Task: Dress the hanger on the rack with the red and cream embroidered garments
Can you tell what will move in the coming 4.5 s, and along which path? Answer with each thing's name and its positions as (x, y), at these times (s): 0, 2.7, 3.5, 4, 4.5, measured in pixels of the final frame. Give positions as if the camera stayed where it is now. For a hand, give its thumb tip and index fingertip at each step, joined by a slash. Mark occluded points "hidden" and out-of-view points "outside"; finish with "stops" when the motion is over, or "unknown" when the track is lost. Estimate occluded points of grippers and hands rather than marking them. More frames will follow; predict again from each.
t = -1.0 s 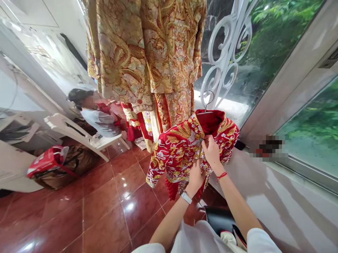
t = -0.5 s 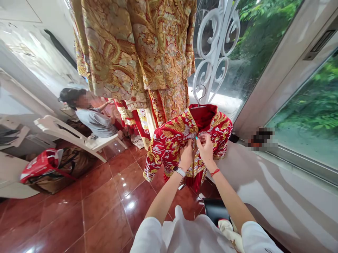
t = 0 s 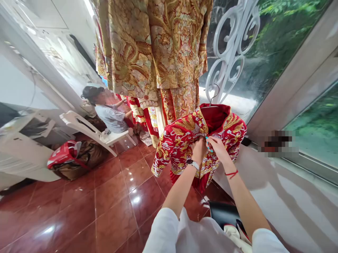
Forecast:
wooden hanger with black arms: hidden (207, 205) (220, 178) (215, 109) (204, 116)
red embroidered jacket: (198, 141) (200, 148) stops
left hand: (204, 143)/(202, 141) (169, 209)/(173, 209) (176, 179)/(178, 178) (173, 121)/(176, 122) (170, 134)/(170, 132)

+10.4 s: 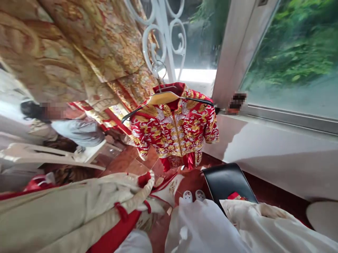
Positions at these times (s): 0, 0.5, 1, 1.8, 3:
cream garment with red trim: hidden hidden (175, 184) (181, 183) (180, 169)

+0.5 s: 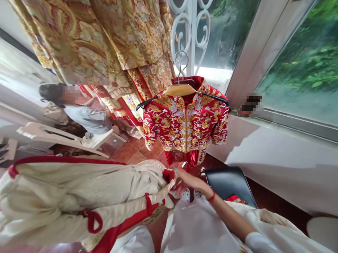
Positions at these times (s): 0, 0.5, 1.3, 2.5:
cream garment with red trim: hidden (184, 174) (192, 172) (193, 159)

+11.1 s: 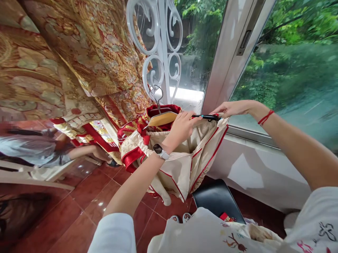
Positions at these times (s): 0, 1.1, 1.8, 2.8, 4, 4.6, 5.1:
cream garment with red trim: (177, 160) (169, 156) (165, 162) (162, 162) (158, 158) (164, 155) (164, 156)
left hand: (190, 125)/(201, 119) (143, 146)/(131, 142) (116, 132)/(110, 128) (122, 131)/(128, 124) (145, 131)/(148, 128) (174, 178)/(169, 170) (175, 190)/(177, 189)
right hand: (217, 118)/(211, 118) (187, 131)/(183, 123) (135, 140)/(127, 140) (132, 129)/(130, 132) (187, 122)/(181, 118) (174, 172)/(171, 171) (177, 184)/(177, 184)

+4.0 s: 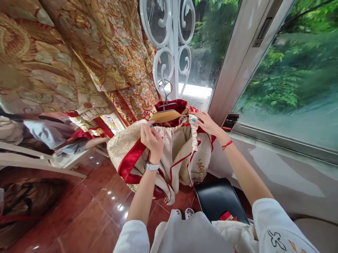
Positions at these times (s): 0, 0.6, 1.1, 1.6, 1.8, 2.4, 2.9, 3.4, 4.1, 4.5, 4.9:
cream garment with red trim: (164, 153) (169, 151) (169, 152) (170, 157) (171, 157) (170, 159) (171, 157) (171, 155) (171, 159) (172, 160) (172, 157)
left hand: (152, 126)/(155, 123) (179, 175)/(174, 166) (179, 186)/(182, 185) unknown
right hand: (195, 118)/(189, 114) (178, 168)/(176, 167) (182, 180)/(182, 180) (180, 182)/(181, 187) (184, 181)/(183, 179) (186, 186)/(186, 185) (185, 179)/(186, 177) (182, 175)/(182, 177) (178, 170)/(182, 176) (176, 141)/(180, 147) (179, 142)/(181, 150)

